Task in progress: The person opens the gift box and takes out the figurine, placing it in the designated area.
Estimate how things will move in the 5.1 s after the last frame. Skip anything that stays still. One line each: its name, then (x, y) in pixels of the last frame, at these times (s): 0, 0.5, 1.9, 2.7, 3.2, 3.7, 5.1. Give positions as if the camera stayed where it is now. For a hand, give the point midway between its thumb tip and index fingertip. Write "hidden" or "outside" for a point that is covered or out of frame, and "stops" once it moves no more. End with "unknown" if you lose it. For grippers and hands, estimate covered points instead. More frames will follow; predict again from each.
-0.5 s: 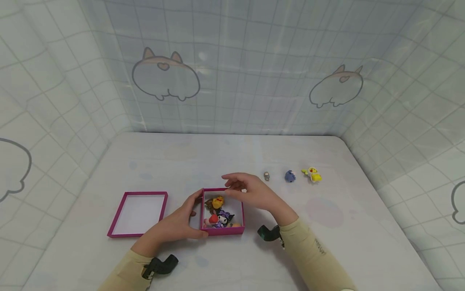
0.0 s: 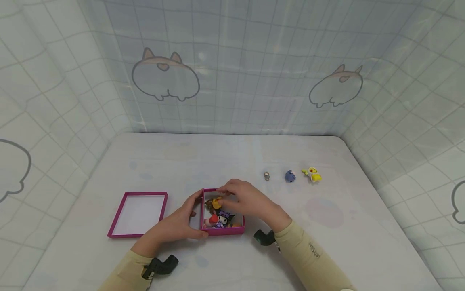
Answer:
Winnie the Pooh figurine: (217, 203) (217, 203) (218, 206) (218, 206) (217, 203) (222, 197) (256, 181)
right hand: (212, 200) (210, 207) (207, 211) (207, 208) (207, 205) (211, 200) (246, 183)

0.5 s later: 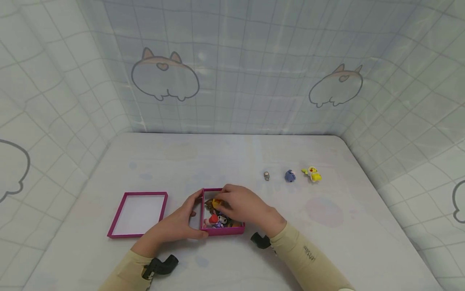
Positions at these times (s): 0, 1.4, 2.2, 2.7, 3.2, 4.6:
Winnie the Pooh figurine: (217, 204) (217, 206) (217, 206) (217, 203) (221, 196) (255, 181)
right hand: (210, 207) (207, 210) (206, 208) (207, 205) (211, 200) (245, 183)

